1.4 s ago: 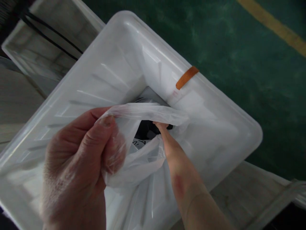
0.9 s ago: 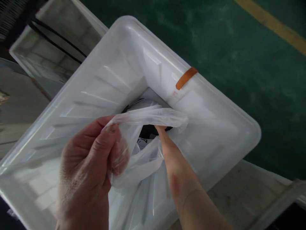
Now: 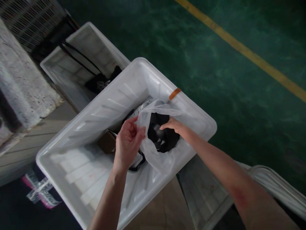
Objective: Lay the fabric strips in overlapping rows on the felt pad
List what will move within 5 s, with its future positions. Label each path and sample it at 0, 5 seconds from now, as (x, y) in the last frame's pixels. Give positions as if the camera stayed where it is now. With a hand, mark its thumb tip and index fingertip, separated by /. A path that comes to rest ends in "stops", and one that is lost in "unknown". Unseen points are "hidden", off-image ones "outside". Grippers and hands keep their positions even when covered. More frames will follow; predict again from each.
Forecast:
translucent plastic bag: (158, 135) (140, 120)
right hand: (160, 129)/(159, 123) outside

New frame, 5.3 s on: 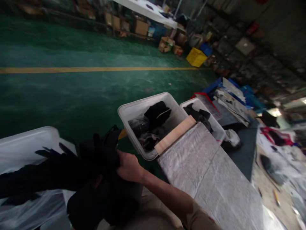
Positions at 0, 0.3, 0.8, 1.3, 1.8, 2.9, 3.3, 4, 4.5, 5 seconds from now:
bundle of black fabric strips: (96, 176) (168, 163) (205, 182) (208, 182) (209, 180) (205, 165) stops
black fabric strip: hidden hidden hidden hidden hidden (225, 181) (227, 169) (216, 142) (215, 139) (213, 139)
right hand: (116, 169)/(112, 159) (187, 162)/(181, 156) (220, 181)/(216, 175) (229, 183)/(224, 182) (220, 188)/(220, 181) (237, 176)/(230, 177) (244, 161)/(238, 160) (234, 153)/(230, 154) (229, 151)/(228, 154) (227, 151)/(226, 153)

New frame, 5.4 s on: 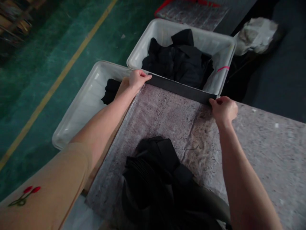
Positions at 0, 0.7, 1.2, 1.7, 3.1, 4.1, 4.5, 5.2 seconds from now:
black fabric strip: hidden hidden (164, 153) (170, 136) (181, 91) stops
left hand: (150, 77)/(146, 77) (140, 89)/(137, 90) (150, 148)/(156, 136) (162, 138)/(168, 138) (151, 78)/(145, 83) (149, 81)/(144, 82) (141, 78)/(137, 81) (173, 136)/(167, 135)
right hand: (212, 100)/(215, 104) (162, 154)/(164, 153) (169, 140)/(175, 145) (174, 134)/(177, 122) (214, 101)/(217, 110) (211, 104)/(217, 106) (181, 134)/(185, 135) (173, 135)/(178, 138)

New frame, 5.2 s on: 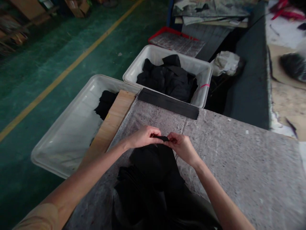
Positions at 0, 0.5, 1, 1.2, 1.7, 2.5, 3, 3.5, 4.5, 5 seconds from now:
black fabric strip: (164, 146) (166, 116) (168, 107) (168, 107) (168, 107) (167, 110) (167, 110) hidden hidden hidden
black fabric strip: hidden hidden hidden hidden hidden hidden (166, 151) (166, 117) (168, 111) (166, 112)
left hand: (164, 142)/(159, 142) (140, 98)/(136, 103) (141, 99)/(137, 102) (142, 99)/(138, 101) (141, 98)/(138, 100) (138, 108)/(135, 109) (150, 129)/(147, 131) (138, 107)/(133, 111) (140, 102)/(136, 105) (140, 103)/(135, 104)
right hand: (164, 142)/(168, 144) (186, 132)/(188, 135) (195, 116)/(198, 123) (195, 116)/(197, 122) (195, 116)/(197, 122) (163, 150)/(163, 149) (163, 146)/(164, 147) (193, 126)/(194, 131) (195, 120)/(197, 126) (195, 121)/(199, 123)

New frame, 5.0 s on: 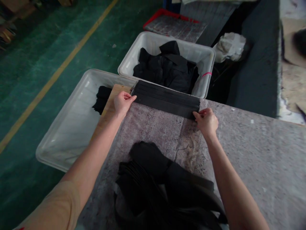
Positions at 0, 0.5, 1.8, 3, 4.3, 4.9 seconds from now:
black fabric strip: hidden hidden hidden hidden (164, 139) (178, 128)
left hand: (136, 98)/(130, 99) (133, 110)/(130, 111) (137, 100)/(131, 102) (136, 99)/(131, 100) (166, 152)/(167, 141) (156, 144)/(155, 144)
right hand: (196, 113)/(200, 115) (156, 162)/(160, 160) (194, 116)/(197, 122) (195, 116)/(200, 115) (171, 136)/(173, 135) (208, 113)/(204, 112)

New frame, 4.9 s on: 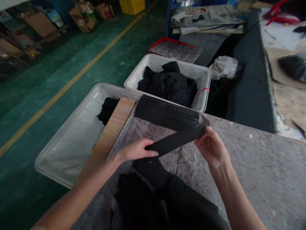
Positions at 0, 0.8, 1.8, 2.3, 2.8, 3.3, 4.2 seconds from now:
black fabric strip: (178, 139) (165, 126) (165, 125) (163, 127) stops
small stack of black fabric strips: hidden hidden hidden (167, 189) (163, 189) (162, 169) (165, 165)
left hand: (158, 155)/(156, 154) (140, 114)/(133, 116) (138, 114)/(134, 114) (124, 113)/(122, 116) (135, 139)/(134, 139) (144, 164)/(151, 151) (141, 163)/(141, 157)
right hand: (205, 127)/(202, 125) (196, 134)/(196, 138) (195, 134)/(197, 136) (176, 152)/(177, 150) (147, 173)/(148, 165) (157, 151)/(156, 148) (192, 172)/(201, 166)

